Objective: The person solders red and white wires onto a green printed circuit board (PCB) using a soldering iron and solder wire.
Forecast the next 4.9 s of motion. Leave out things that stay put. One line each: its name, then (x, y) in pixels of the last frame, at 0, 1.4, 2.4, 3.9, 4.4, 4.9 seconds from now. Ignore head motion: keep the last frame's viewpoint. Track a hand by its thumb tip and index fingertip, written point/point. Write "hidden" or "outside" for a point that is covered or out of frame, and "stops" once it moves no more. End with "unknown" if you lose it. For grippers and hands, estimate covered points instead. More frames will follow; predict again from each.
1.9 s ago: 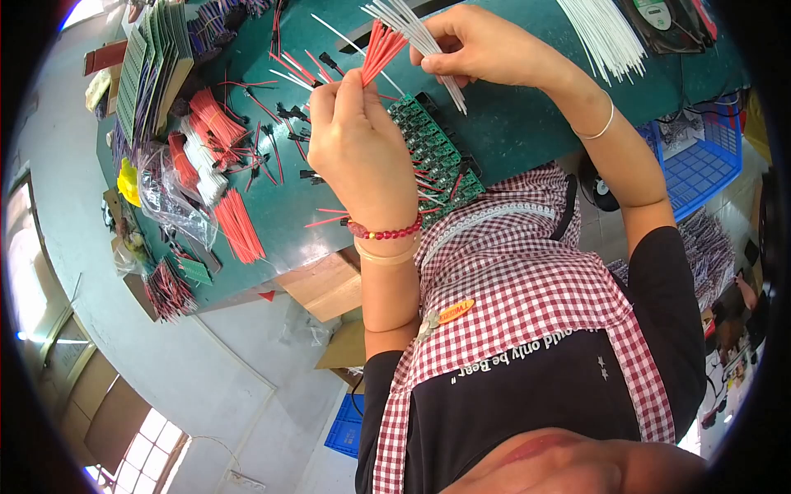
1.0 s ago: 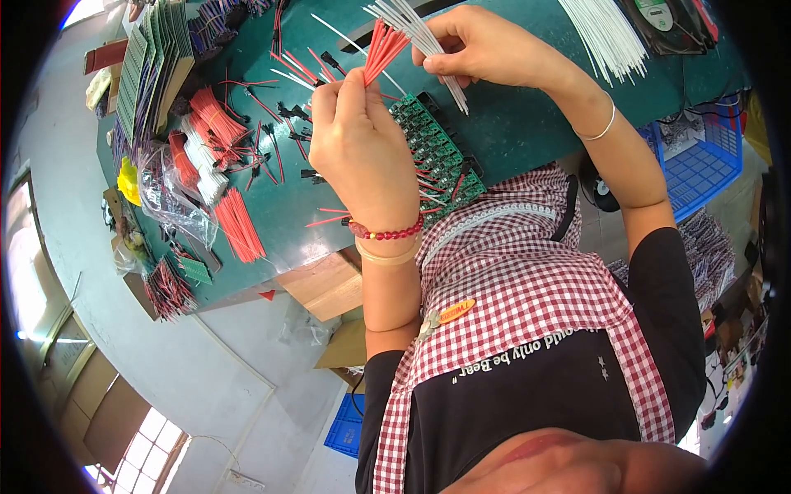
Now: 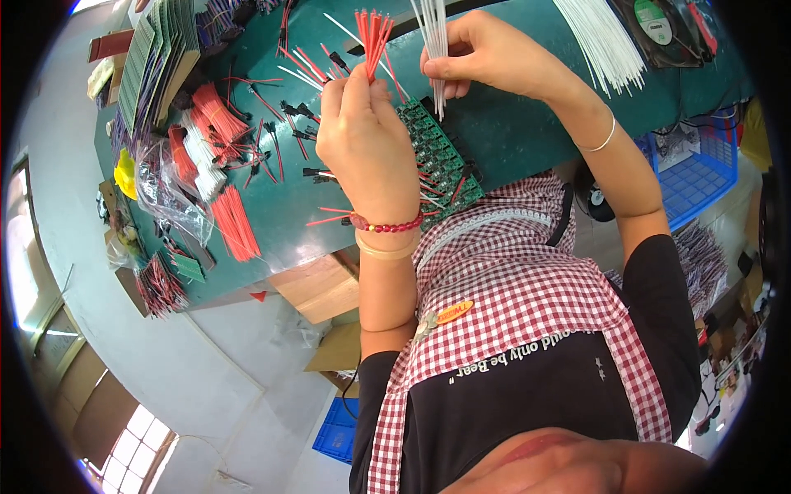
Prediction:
bundle of red wires: (373, 52) (389, 63) (387, 61) (405, 72) (404, 68) (391, 61)
bundle of white wires: (436, 49) (417, 74) (417, 75) (430, 91) (429, 79) (426, 76)
left hand: (375, 86)/(368, 73) (383, 90)/(374, 78) (383, 90)/(376, 75) (390, 96)/(384, 81) (399, 94)/(390, 80) (395, 95)/(382, 69)
right hand: (425, 71)/(431, 74) (401, 86)/(407, 85) (405, 86)/(419, 82) (413, 94)/(405, 82) (410, 85)/(406, 80) (411, 86)/(403, 75)

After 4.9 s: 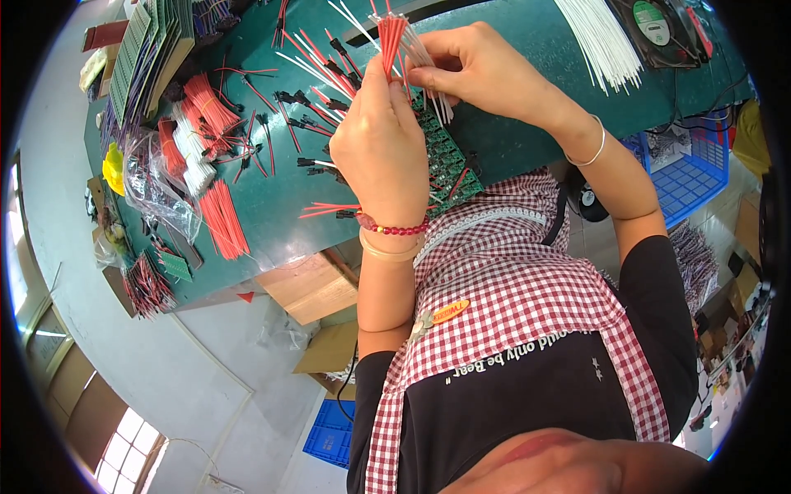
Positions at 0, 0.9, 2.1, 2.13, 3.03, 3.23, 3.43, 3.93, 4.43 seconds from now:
bundle of red wires: (391, 52) (360, 86) (401, 90) (401, 90) (398, 82) (399, 82) (401, 80) (404, 80) (418, 96)
bundle of white wires: (425, 68) (445, 57) (429, 81) (429, 81) (492, 61) (495, 62) (493, 70) (472, 69) (457, 75)
left hand: (394, 86)/(382, 60) (386, 82)/(386, 71) (401, 114)/(397, 101) (401, 114)/(397, 101) (395, 109)/(395, 100) (393, 109)/(391, 102) (394, 107)/(393, 100) (404, 100)/(395, 89) (410, 111)/(399, 96)
right hand: (410, 78)/(401, 67) (433, 75)/(442, 74) (419, 102)/(425, 87) (418, 105)/(424, 91) (479, 75)/(471, 77) (480, 76)/(481, 81) (479, 78)/(485, 83) (458, 92)/(459, 89) (448, 100)/(453, 86)

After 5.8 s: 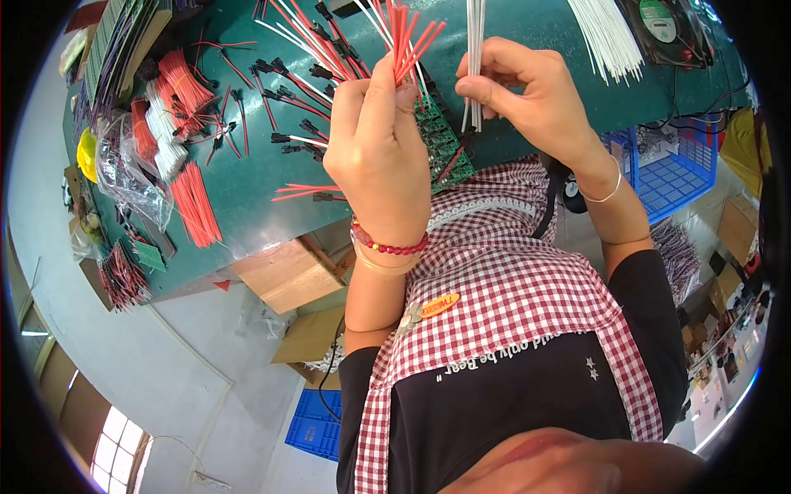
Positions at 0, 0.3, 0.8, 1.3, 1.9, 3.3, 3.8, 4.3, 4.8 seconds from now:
bundle of red wires: (405, 56) (400, 84) (428, 97) (433, 86) (438, 87) (443, 96) (443, 97) (435, 86) (409, 95)
bundle of white wires: (475, 59) (466, 61) (462, 64) (455, 59) (481, 60) (480, 68) (492, 88) (489, 93) (485, 94)
left hand: (405, 89)/(392, 61) (411, 89)/(401, 74) (414, 106)/(402, 83) (411, 102)/(405, 81) (409, 105)/(406, 81) (423, 108)/(415, 90) (424, 105)/(412, 89) (423, 108)/(410, 89) (429, 115)/(409, 100)
right hand: (457, 87)/(471, 82) (443, 90)/(457, 78) (444, 95)/(454, 77) (445, 90)/(445, 66) (459, 91)/(470, 81) (463, 101)/(467, 84) (465, 115)/(471, 108) stops

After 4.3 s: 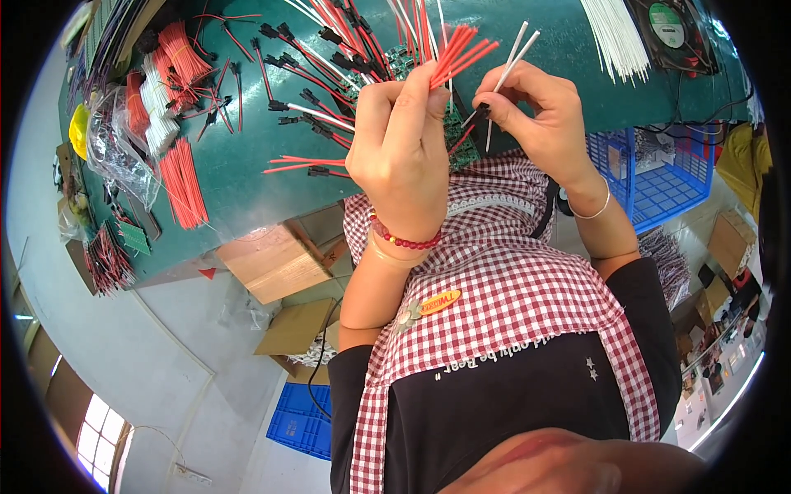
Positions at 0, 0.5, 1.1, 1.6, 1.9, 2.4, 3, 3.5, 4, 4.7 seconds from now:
bundle of red wires: (450, 65) (423, 72) (447, 96) (455, 99) (455, 98) (457, 98) (422, 73) (353, 179) (447, 151) (448, 136)
bundle of white wires: (502, 79) (498, 80) (484, 83) (495, 85) (497, 86) (511, 98) (504, 103) (503, 101) stops
left hand: (435, 88)/(424, 65) (442, 94)/(422, 77) (446, 100)/(432, 85) (445, 98)/(437, 84) (446, 98)/(438, 84) (444, 96)/(438, 84) (441, 98)/(420, 81) (413, 143)/(387, 124) (442, 140)/(435, 124) (445, 127)/(436, 114)
right hand: (476, 99)/(482, 93) (472, 98)/(479, 91) (473, 107)/(468, 74) (478, 107)/(480, 81) (478, 108)/(481, 84) (484, 108)/(484, 101) (478, 116)/(482, 103) (476, 113)/(480, 102) (478, 110)/(483, 101) (471, 114)/(476, 104)

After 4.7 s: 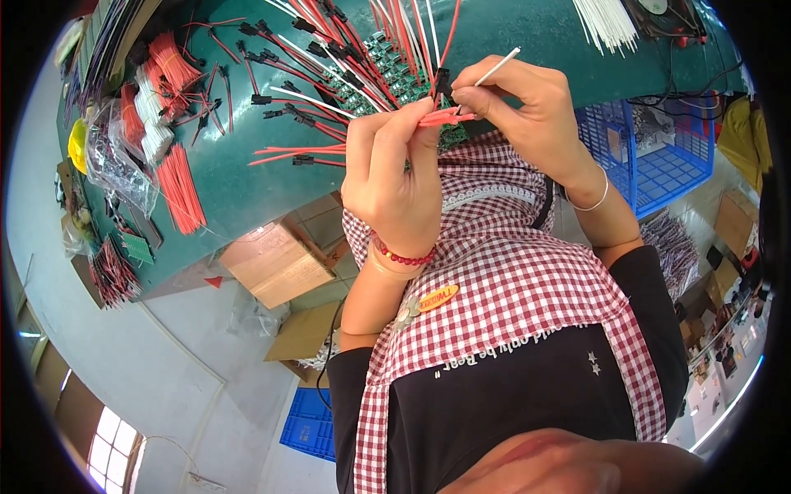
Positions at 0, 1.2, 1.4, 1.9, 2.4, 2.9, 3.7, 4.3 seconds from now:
bundle of red wires: (435, 120) (436, 126) (439, 130) (452, 129) (454, 129) (453, 127) (454, 122) (414, 101)
pair of white wires: hidden hidden hidden (553, 58) (525, 72) (521, 74) (510, 75) (459, 50)
left hand: (432, 112)/(420, 97) (440, 122)/(419, 117) (432, 123)/(415, 130) (436, 124)/(426, 112) (443, 120)/(429, 114) (441, 118)/(428, 114) (438, 120)/(426, 109) (412, 122)/(390, 99)
right hand: (458, 96)/(463, 86) (580, 5)/(593, 11) outside/(598, 7) (548, 63)/(539, 57) (484, 107)/(483, 99) (481, 108)/(480, 99) (469, 118)/(471, 108) (469, 114)/(463, 58)

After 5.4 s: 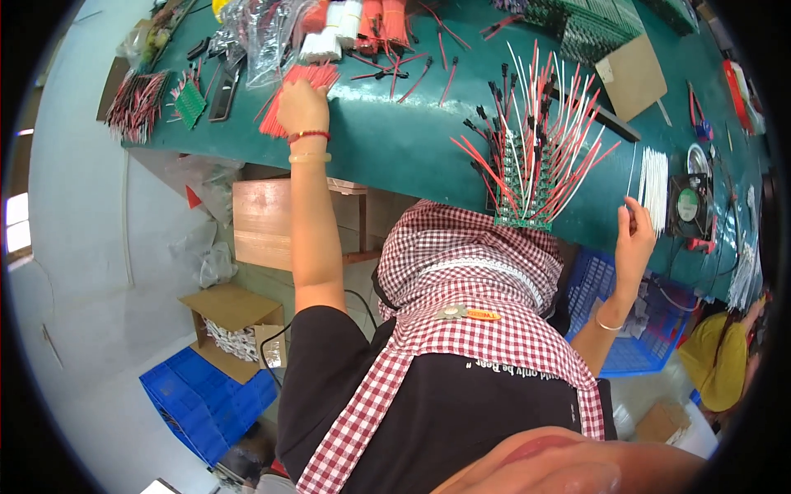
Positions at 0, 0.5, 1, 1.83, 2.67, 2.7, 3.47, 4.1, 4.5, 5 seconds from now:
brown cardboard sheet: (632, 78) (632, 78) (632, 78) (617, 85) (567, 200) (563, 197) (542, 173) (531, 173) (526, 173) (522, 176)
left hand: (322, 86)/(307, 86) (499, 179)/(462, 118) (518, 149)/(494, 110) (504, 158)/(488, 118) (502, 162)/(484, 156) (501, 162)/(482, 158) (520, 176)/(495, 171) (505, 165)/(493, 176) (501, 167)/(481, 169) (489, 165)/(486, 159)
right hand: (624, 208)/(627, 199) (580, 196)/(578, 158) (555, 190)/(569, 152) (636, 92)/(635, 102) (592, 215)/(592, 206) (588, 215)/(587, 206) (568, 195)/(565, 185) (557, 187)/(557, 185) (552, 186)/(560, 180) (545, 187)/(549, 178)

